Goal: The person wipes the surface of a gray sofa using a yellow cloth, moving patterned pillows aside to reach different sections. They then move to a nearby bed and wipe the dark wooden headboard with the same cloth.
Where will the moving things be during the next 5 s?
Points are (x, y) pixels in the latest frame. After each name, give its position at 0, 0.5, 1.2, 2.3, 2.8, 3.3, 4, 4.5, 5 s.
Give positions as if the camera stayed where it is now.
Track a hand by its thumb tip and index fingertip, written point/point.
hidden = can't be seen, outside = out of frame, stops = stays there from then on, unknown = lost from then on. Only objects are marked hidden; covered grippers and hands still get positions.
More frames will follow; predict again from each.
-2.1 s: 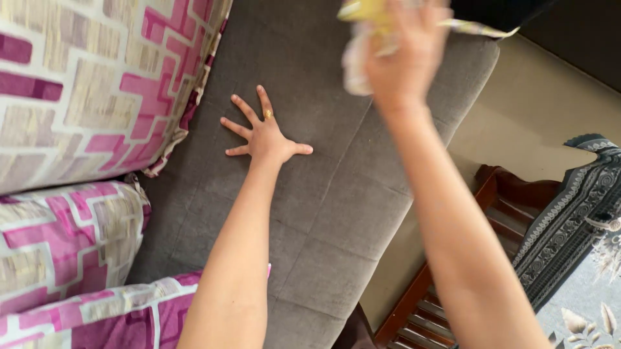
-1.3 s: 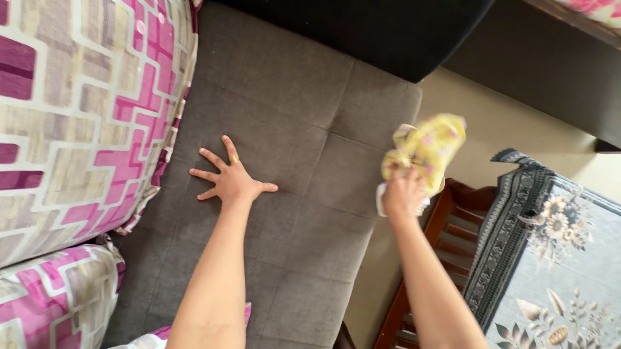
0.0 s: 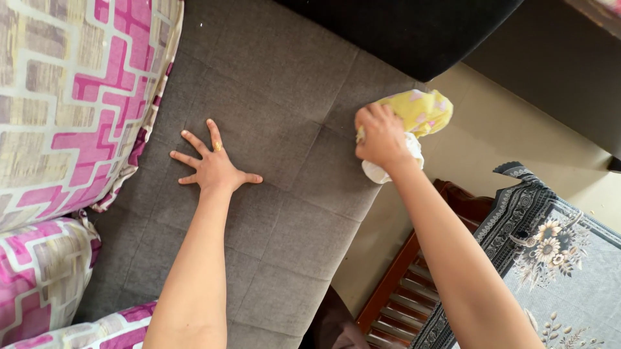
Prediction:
yellow and white patterned cloth: (409, 126) (279, 88) (443, 197) (291, 65) (447, 222) (356, 156) (390, 166) (390, 166) (392, 174)
left hand: (260, 182)/(209, 119) (260, 182)/(210, 121) (242, 170)/(205, 122) (239, 163)/(206, 94) (239, 164)/(207, 92) (311, 91)/(305, 74) (392, 90)/(394, 77) (374, 96)/(368, 73) (306, 107)/(292, 69)
right hand: (364, 141)/(360, 128) (270, 124)/(250, 95) (449, 174)/(464, 154) (279, 67)/(269, 27) (445, 194)/(471, 173) (339, 174)/(326, 149) (352, 159)/(373, 137) (360, 169)/(376, 141) (361, 170)/(384, 141)

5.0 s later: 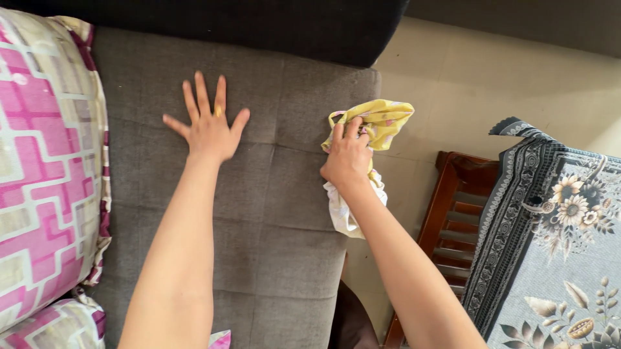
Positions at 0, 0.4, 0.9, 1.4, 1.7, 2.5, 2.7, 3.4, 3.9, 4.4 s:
yellow and white patterned cloth: (362, 155) (357, 161) (264, 179) (311, 271) hidden hidden hidden hidden hidden hidden
left hand: (248, 113)/(221, 77) (251, 189)/(212, 149) (228, 262)/(203, 218) (159, 337)/(140, 306) outside unknown
right hand: (330, 160)/(344, 123) (325, 161)/(342, 125) (249, 212)/(219, 185) (301, 241)/(295, 182) unknown

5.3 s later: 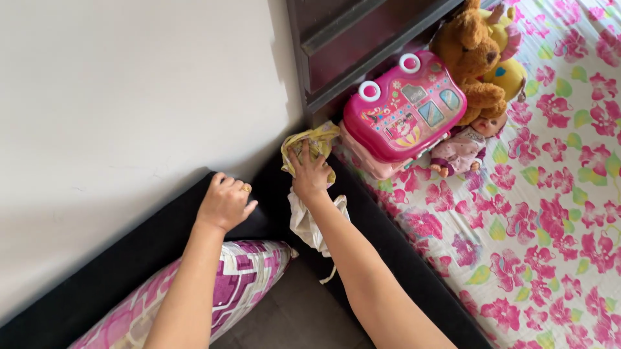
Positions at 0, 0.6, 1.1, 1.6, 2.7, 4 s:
yellow and white patterned cloth: (310, 179) (347, 251) outside (434, 277) (485, 319) outside
left hand: (254, 203)/(245, 193) (238, 243)/(242, 223) (303, 297)/(308, 271) (296, 301)/(297, 272) outside/(559, 325) unknown
right hand: (298, 180)/(290, 147) (348, 262)/(354, 226) outside/(482, 345) (402, 274)/(412, 244) (567, 335)/(573, 332) outside

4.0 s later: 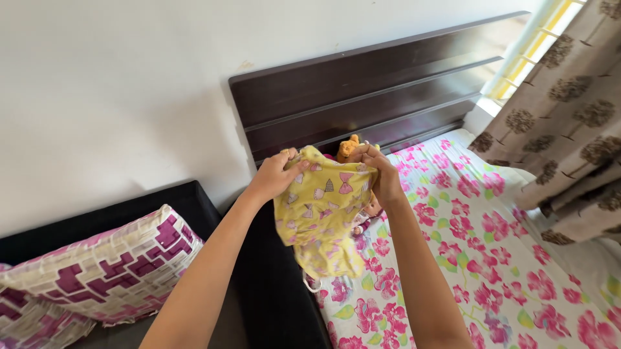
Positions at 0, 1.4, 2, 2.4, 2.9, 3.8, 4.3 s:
yellow and white patterned cloth: (322, 208) (291, 141) (274, 135) (313, 132) (309, 122) (324, 131) (338, 145)
left hand: (309, 162)/(298, 168) (247, 113)/(228, 95) (238, 91)/(231, 76) (241, 97)/(247, 84) (250, 104)/(251, 93) (273, 110)/(248, 80) (305, 87)/(305, 93)
right hand: (368, 159)/(357, 155) (284, 99)/(292, 79) (250, 106)/(242, 90) (323, 89)/(316, 73) (275, 103)/(267, 92) (350, 102)/(340, 68) (370, 110)/(352, 92)

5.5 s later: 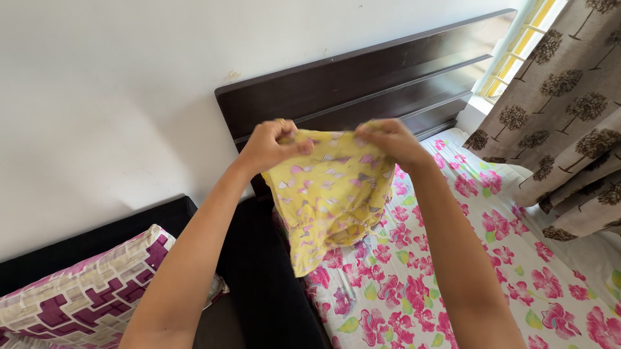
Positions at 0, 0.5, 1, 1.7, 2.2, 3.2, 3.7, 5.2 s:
yellow and white patterned cloth: (328, 194) (355, 173) (341, 201) (296, 182) (292, 173) (300, 209) (314, 217) (299, 194)
left hand: (310, 145)/(289, 151) (272, 150)/(271, 157) (334, 141)/(332, 138) (245, 89)/(248, 108) (194, 97)/(204, 101) (312, 168)/(304, 167) (298, 158)/(288, 165) (239, 128)/(240, 107)
right hand: (362, 127)/(360, 136) (481, 91)/(463, 98) (354, 127)/(353, 140) (351, 160)/(361, 162) (367, 148)/(371, 162) (316, 176)/(313, 156) (306, 167)/(309, 169) (246, 168)/(241, 158)

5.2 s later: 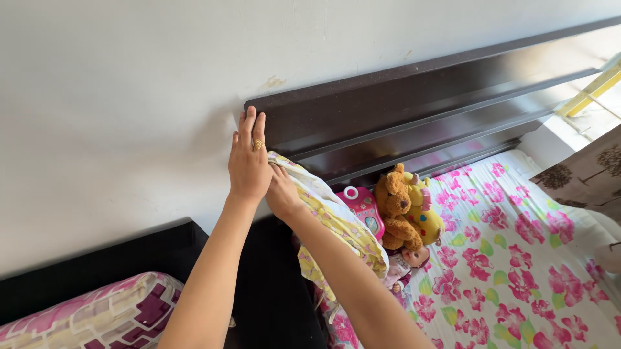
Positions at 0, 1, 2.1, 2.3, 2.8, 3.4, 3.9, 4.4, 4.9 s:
yellow and white patterned cloth: (332, 223) (346, 230) (394, 199) (408, 196) (414, 190) (407, 181) (392, 187) (402, 186) (400, 193)
left hand: (259, 143)/(261, 113) (301, 183)/(309, 165) (369, 138)/(386, 132) (373, 136)/(389, 126) (367, 136)/(378, 126) (358, 138)/(368, 133) (363, 135)/(368, 131) stops
right hand: (265, 184)/(258, 169) (352, 164)/(344, 148) (436, 125)/(436, 107) (448, 123)/(448, 106) (478, 111)/(479, 102) (429, 103)/(433, 97) (372, 136)/(376, 109) (417, 121)/(444, 89) (408, 128)/(416, 106)

